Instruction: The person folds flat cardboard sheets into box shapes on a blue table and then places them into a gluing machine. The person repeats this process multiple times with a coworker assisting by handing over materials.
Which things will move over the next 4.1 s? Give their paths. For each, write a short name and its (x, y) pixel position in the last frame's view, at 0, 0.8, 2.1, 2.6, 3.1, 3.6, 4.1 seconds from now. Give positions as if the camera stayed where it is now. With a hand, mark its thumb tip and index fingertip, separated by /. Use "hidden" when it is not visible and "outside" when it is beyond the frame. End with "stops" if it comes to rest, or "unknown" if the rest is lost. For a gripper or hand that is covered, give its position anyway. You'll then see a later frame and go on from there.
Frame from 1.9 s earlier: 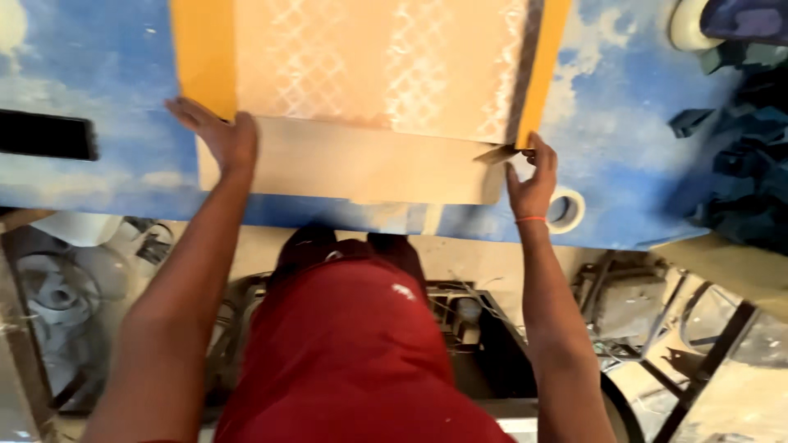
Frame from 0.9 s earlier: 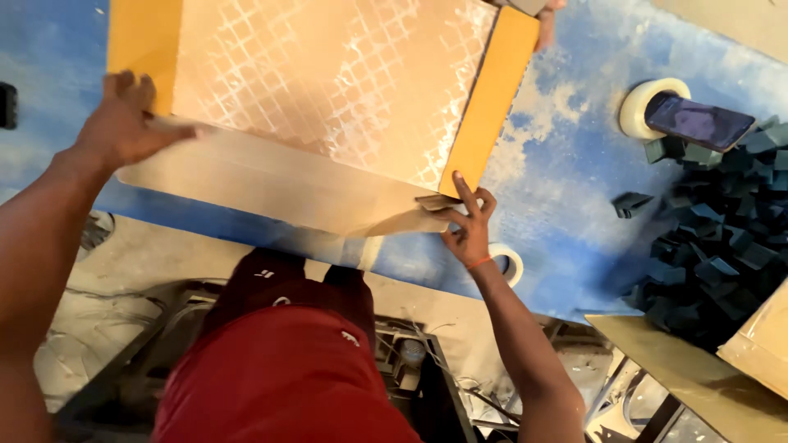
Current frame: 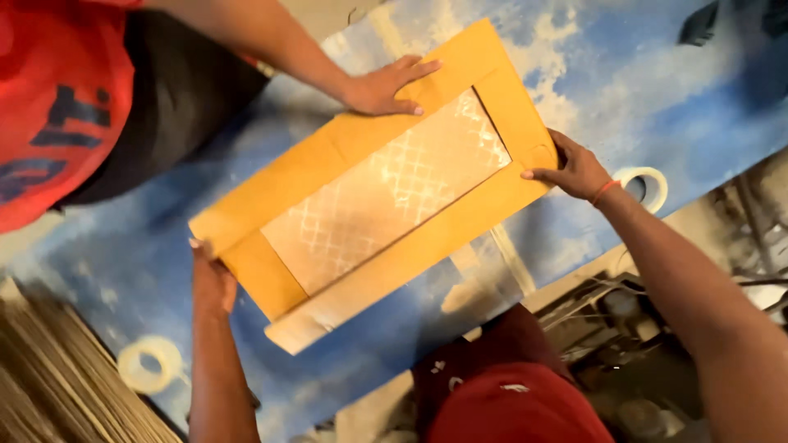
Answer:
yellow cardboard box with patterned tiles: (384, 191) (425, 201) (717, 389) (705, 380) (680, 357) (679, 357) (652, 340)
left hand: (195, 239)/(219, 225) (264, 206)/(265, 200) (706, 300)/(773, 308) outside (767, 408)/(782, 410) (784, 413)/outside (772, 387)/outside
right hand: (526, 171)/(539, 126) (550, 210)/(562, 174) outside outside outside (673, 415)/(702, 430) (681, 409)/(691, 437)

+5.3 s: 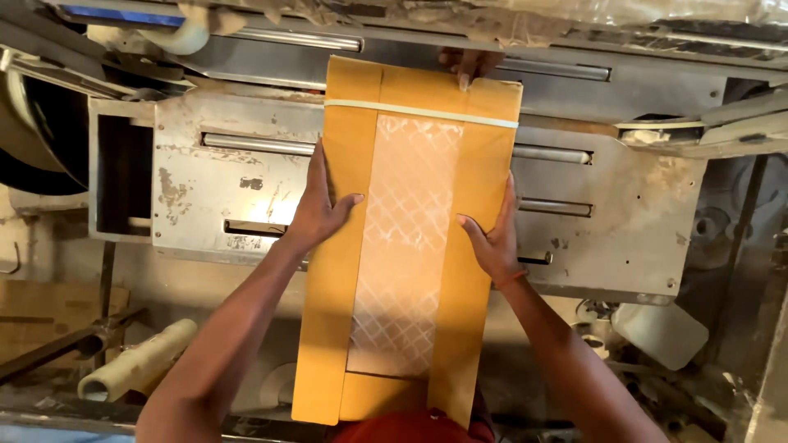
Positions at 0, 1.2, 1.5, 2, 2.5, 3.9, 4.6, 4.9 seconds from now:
yellow cardboard box with patterned tiles: (406, 240) (415, 179) (394, 204) (508, 136) hidden hidden hidden hidden
left hand: (358, 196)/(317, 139) (325, 308)/(296, 268) (315, 316)/(284, 297) (416, 244)/(397, 203) (274, 431)/(260, 427) outside outside outside
right hand: (461, 218)/(507, 173) (459, 244)/(500, 208) (444, 253)/(481, 215) (462, 187)/(476, 151) unknown

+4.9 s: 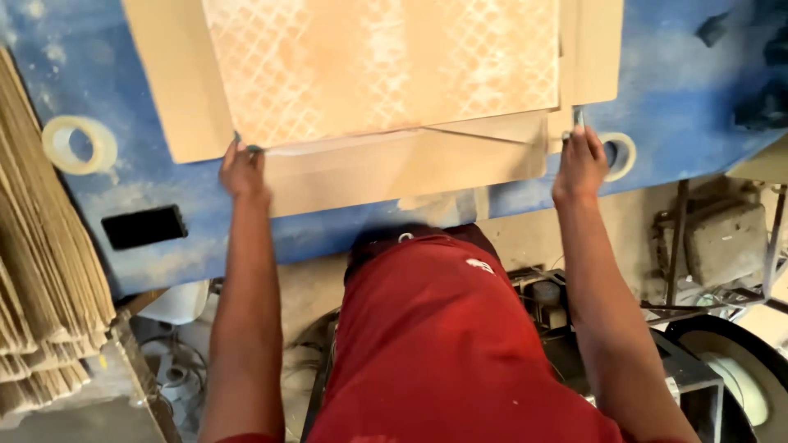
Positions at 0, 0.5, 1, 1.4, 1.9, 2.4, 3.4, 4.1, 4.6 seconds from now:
yellow cardboard box with patterned tiles: (388, 68) (411, 44) (428, 14) outside outside (477, 23) (617, 272) outside outside
left hand: (242, 145)/(240, 136) (238, 142)/(228, 156) (298, 137)/(268, 126) (274, 91)/(212, 110) (338, 160)/(274, 116) (286, 68)/(271, 67) (473, 71)/(469, 73) (633, 265)/(639, 239) outside
right hand: (577, 129)/(581, 121) (563, 113)/(605, 117) (567, 121)/(576, 90) (560, 111)/(547, 99) (563, 117)/(560, 97) (588, 108)/(639, 67) (597, 331)/(615, 318) outside outside

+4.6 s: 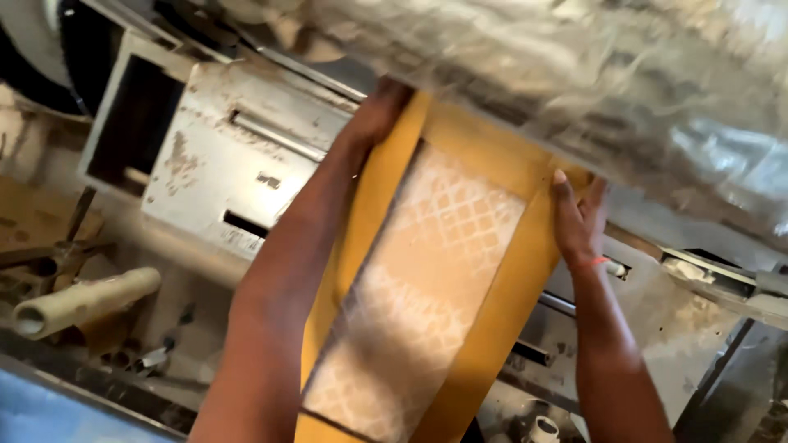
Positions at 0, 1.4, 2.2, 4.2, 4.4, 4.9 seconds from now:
yellow cardboard box with patterned tiles: (419, 289) (388, 370) (408, 330) hidden (446, 311) hidden
left hand: (412, 96)/(399, 72) (347, 305)/(326, 254) (354, 289)/(330, 241) (337, 386)/(328, 374) (308, 428)/(306, 417) outside
right hand: (556, 178)/(579, 161) (447, 362)/(508, 344) (450, 340)/(508, 321) unknown

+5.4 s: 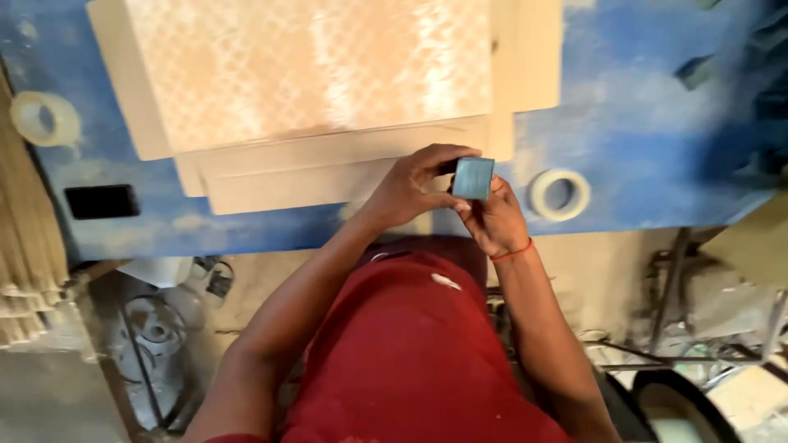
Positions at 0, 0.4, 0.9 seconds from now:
dark teal corner protector: (469, 177) (355, 182) (181, 124)
dark teal corner protector: (477, 181) (360, 187) (329, 255)
left hand: (462, 207)/(468, 148) (334, 207)/(336, 165) (182, 129)/(168, 126)
right hand: (470, 182)/(465, 177) (377, 201)/(372, 194) (344, 267)/(333, 234)

